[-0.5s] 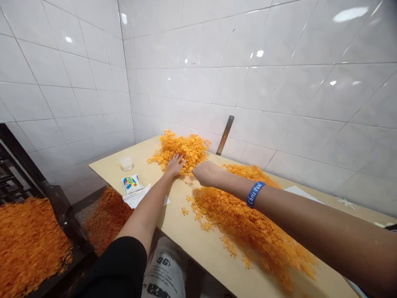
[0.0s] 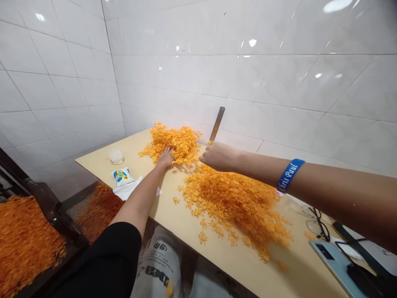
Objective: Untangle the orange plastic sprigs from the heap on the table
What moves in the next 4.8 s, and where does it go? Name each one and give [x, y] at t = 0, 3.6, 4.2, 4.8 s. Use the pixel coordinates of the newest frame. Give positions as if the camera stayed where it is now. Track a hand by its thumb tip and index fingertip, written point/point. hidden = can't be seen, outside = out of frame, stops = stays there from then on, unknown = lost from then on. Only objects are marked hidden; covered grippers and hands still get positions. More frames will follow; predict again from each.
orange plastic sprig: [195, 161] outside [368, 297] outside
left hand: [176, 156]/[175, 150] [199, 199]/[191, 181] [193, 194]/[187, 178] [196, 197]/[191, 183]
right hand: [209, 158]/[209, 163] outside outside unknown

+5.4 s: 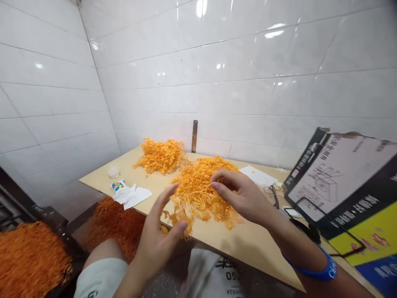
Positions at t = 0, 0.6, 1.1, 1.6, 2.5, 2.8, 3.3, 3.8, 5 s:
orange plastic sprig: [192, 205] [184, 200] [189, 223] [129, 198] [177, 206] [152, 217] [163, 212] [179, 211] [183, 232]
left hand: [180, 215]/[171, 186] [188, 195]/[189, 188] [180, 196]/[181, 208] [130, 194]/[131, 202] [176, 202]/[183, 205] [137, 198]/[139, 202] [160, 198]/[165, 204] [177, 206]/[178, 213] [183, 241]/[175, 251]
right hand: [212, 182]/[215, 190] [187, 197]/[185, 188] [190, 200]/[186, 203] [191, 231]/[198, 236] [181, 200]/[190, 205] [194, 218]/[211, 224] [203, 172]/[200, 158] [179, 206]/[179, 208] [206, 223]/[186, 224]

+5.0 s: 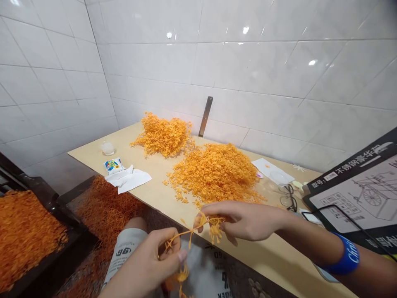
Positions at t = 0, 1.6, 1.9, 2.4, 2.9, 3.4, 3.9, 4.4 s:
orange plastic sprig: [189, 240] [144, 242] [171, 246] [177, 240] [161, 234] [162, 226] [217, 196] [214, 198]
left hand: [190, 253]/[177, 263] [132, 222]/[122, 249] [159, 218]/[155, 243] [163, 217]/[157, 244] [148, 208]/[148, 231] [156, 203]/[159, 197] [164, 125]/[163, 115] [212, 190]/[214, 182]
right hand: [222, 233]/[194, 231] [231, 192]/[224, 196] [215, 169]/[208, 165] [198, 231]/[210, 237] [217, 171]/[215, 177] [215, 176]/[214, 185] [214, 186]/[213, 190] [217, 193]/[215, 194]

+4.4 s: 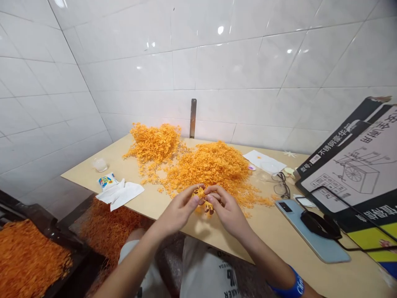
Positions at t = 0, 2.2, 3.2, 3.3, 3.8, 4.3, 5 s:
orange plastic sprig: [203, 199] [219, 234] [205, 218] [205, 217] [220, 214] [230, 214] [232, 233]
left hand: [199, 192]/[203, 184] [182, 209]/[189, 213] [207, 207]/[208, 213] [207, 203]/[205, 208] [193, 176]/[199, 175] [231, 217]/[228, 195] [217, 191]/[213, 173]
right hand: [205, 195]/[204, 196] [212, 223]/[217, 236] [207, 228]/[206, 243] [208, 227]/[210, 241] [224, 216]/[217, 225] [234, 210]/[229, 211] [231, 232]/[219, 235]

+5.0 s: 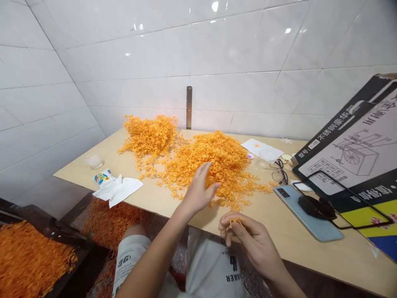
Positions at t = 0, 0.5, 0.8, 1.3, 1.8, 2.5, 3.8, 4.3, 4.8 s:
orange plastic sprig: [234, 223] [206, 232] hidden hidden hidden hidden hidden hidden hidden
orange plastic sprig: hidden hidden hidden [154, 157] [155, 120] [258, 98] [264, 102] [248, 101] [248, 101]
left hand: [217, 182]/[212, 164] [152, 178]/[156, 175] [139, 176]/[144, 172] [155, 159]/[156, 161] [147, 96]/[150, 105] [256, 77]/[271, 84] [218, 89]/[230, 97] [235, 89]/[242, 97] [246, 87]/[256, 99]
right hand: [233, 222]/[221, 226] [206, 230]/[205, 238] [138, 252]/[134, 258] [178, 275]/[171, 274] [209, 249]/[194, 248] [237, 105]/[234, 118] [280, 85]/[275, 109] [235, 106]/[233, 104] [236, 104]/[229, 106]

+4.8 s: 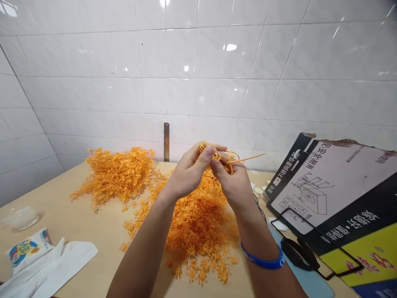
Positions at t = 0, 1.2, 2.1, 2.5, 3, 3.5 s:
orange plastic sprig: [220, 157] [222, 169] [214, 155] [211, 153] [215, 154] [221, 160]
left hand: [217, 148]/[227, 156] [199, 143]/[200, 157] [199, 147]/[207, 155] [207, 143]/[214, 143] [213, 150]/[218, 157] [181, 142]/[185, 143]
right hand: [209, 158]/[203, 157] [215, 179]/[222, 194] [213, 153]/[207, 162] [205, 158]/[200, 165] [215, 152]/[211, 171] [217, 160]/[213, 179]

